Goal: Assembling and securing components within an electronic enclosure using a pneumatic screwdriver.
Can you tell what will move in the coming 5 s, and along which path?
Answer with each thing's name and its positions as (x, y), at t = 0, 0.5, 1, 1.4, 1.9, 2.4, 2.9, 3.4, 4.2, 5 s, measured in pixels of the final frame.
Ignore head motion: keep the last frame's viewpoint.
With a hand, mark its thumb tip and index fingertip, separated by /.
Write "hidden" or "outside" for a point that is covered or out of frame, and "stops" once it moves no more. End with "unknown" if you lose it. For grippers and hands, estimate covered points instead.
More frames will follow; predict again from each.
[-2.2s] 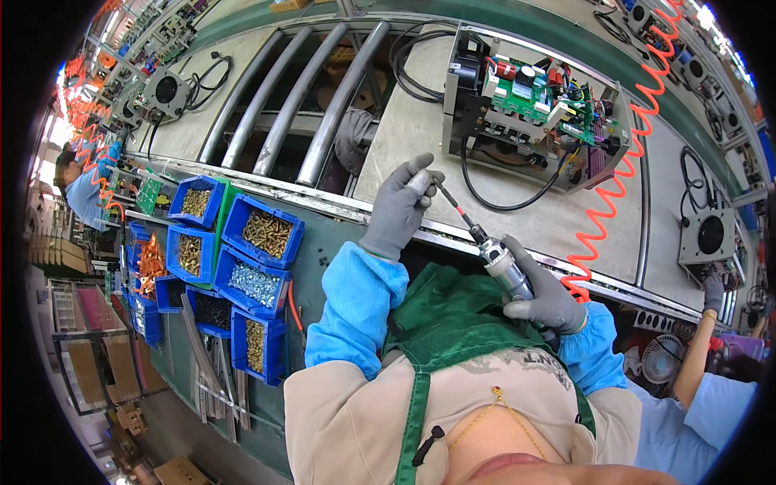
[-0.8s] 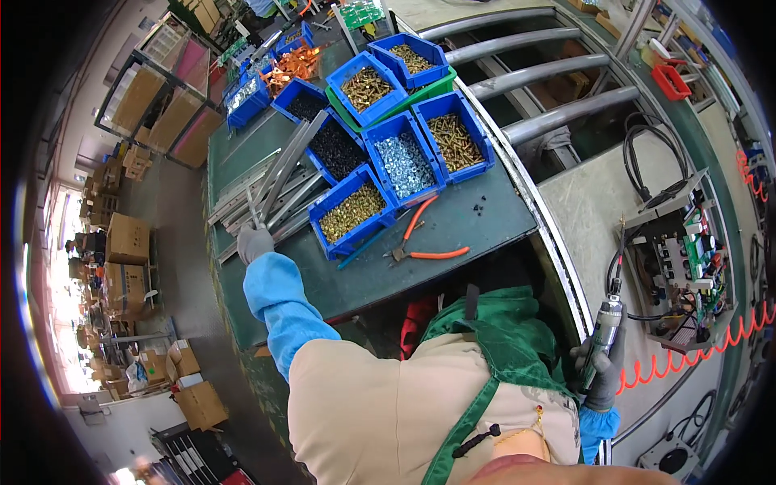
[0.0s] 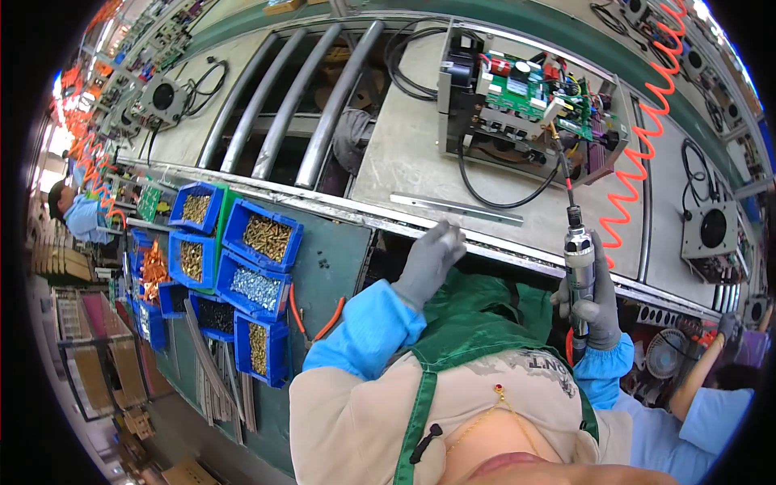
silver pneumatic screwdriver: (580, 264) (595, 276) (619, 286) (614, 283) (592, 280) (563, 251) (573, 250) (594, 251) (598, 249) (592, 256)
long metal bracket strip: (456, 210) (455, 215) (542, 103) (537, 96) (540, 95) (538, 98) (549, 99) (552, 108) (565, 114) (565, 114)
open electronics enclosure with power cord: (529, 109) (529, 109) (529, 109) (529, 109) (529, 109) (529, 109) (529, 109) (540, 114) stops
small brass screw: (553, 129) (592, 142) (647, 136) (636, 148) (593, 135) (552, 115) (567, 117) (580, 123) (588, 138) (587, 138)
left hand: (450, 227)/(453, 217) (447, 215)/(458, 206) (536, 107)/(560, 107) (527, 101)/(546, 92) (534, 99)/(551, 90) (534, 103)/(556, 93) (478, 72)/(484, 31) (469, 123)/(453, 92) (243, 248)/(243, 251) (244, 231)/(248, 220)
right hand: (577, 305)/(589, 232) (585, 323)/(605, 245) (623, 339)/(631, 258) (604, 329)/(625, 254) (580, 325)/(600, 252) (553, 291)/(570, 227) (587, 276)/(584, 226) (590, 287)/(605, 218) (603, 279)/(609, 231) (594, 289)/(607, 231)

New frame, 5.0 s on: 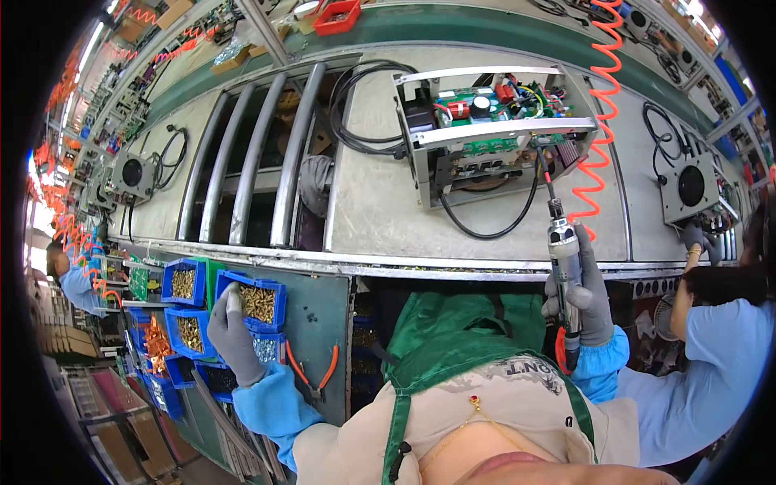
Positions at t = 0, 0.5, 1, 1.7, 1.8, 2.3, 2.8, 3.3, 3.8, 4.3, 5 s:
left hand: (233, 297)/(234, 286) (429, 194)/(437, 178) (505, 117)/(520, 108) (508, 124)/(522, 112) (512, 131)/(527, 115) (518, 134)/(528, 114) (513, 134)/(534, 111) (516, 133)/(522, 91) (502, 138)/(526, 118) (515, 136)/(532, 119) (516, 139)/(530, 118)
right hand: (571, 291)/(577, 227) (568, 289)/(570, 227) (562, 302)/(562, 233) (561, 302)/(562, 233) (567, 300)/(565, 234) (569, 310)/(568, 234) (575, 306)/(571, 232) (580, 300)/(569, 232) (578, 299)/(570, 230) (581, 300)/(573, 230) (563, 300)/(567, 232)

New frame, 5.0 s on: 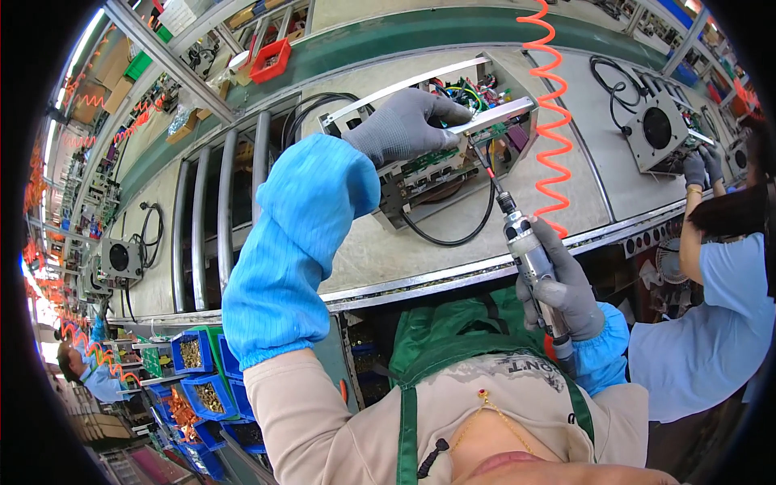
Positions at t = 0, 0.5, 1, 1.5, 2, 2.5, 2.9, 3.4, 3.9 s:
silver pneumatic screwdriver: (530, 253) (536, 242) (563, 215) (537, 260) (499, 283) (497, 296) (490, 300) (488, 301) (484, 304)
small brass screw: hidden hidden hidden hidden (259, 341) (330, 291) (401, 241) (390, 248) (382, 261)
left hand: (454, 144)/(464, 117) (298, 134)/(305, 113) (376, 125)/(335, 111) (261, 362)/(261, 359) (265, 345)/(260, 344) (394, 253)/(388, 242) (393, 245)/(399, 234) (382, 244)/(395, 247) (380, 259)/(389, 262)
right hand: (539, 294)/(530, 222) (555, 282)/(536, 211) (578, 236)/(565, 180) (556, 293)/(539, 224) (522, 321)/(486, 250) (519, 334)/(489, 267) (510, 340)/(481, 274) (510, 340)/(475, 276) (512, 338)/(471, 277)

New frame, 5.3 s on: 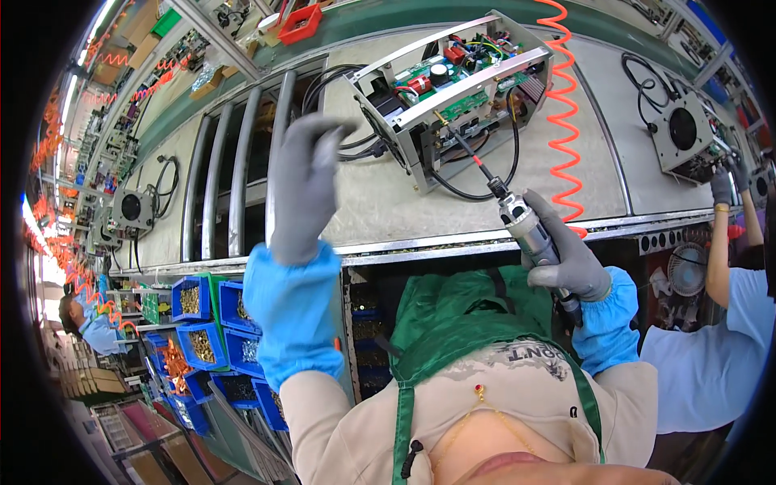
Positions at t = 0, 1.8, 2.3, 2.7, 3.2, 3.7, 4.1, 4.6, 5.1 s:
silver pneumatic screwdriver: (529, 229) (501, 233) (501, 228) (503, 245) (500, 244) (495, 232) (500, 219) (504, 228) (515, 228)
small brass screw: (438, 115) (427, 112) (428, 106) (424, 109) (419, 112) (415, 115) (413, 115) (411, 114) (429, 110)
left hand: (332, 137)/(338, 125) (411, 123)/(411, 103) (414, 123)/(427, 77) (401, 126)/(407, 90) (414, 126)/(421, 86) (415, 125)/(414, 93) (415, 123)/(415, 93) (412, 124)/(416, 94) (421, 123)/(425, 89)
right hand: (536, 279)/(524, 195) (512, 286)/(500, 206) (508, 279)/(497, 199) (497, 284)/(484, 198) (498, 294)/(486, 216) (498, 286)/(486, 209) (493, 273)/(478, 212) (517, 273)/(495, 198) (527, 282)/(510, 203)

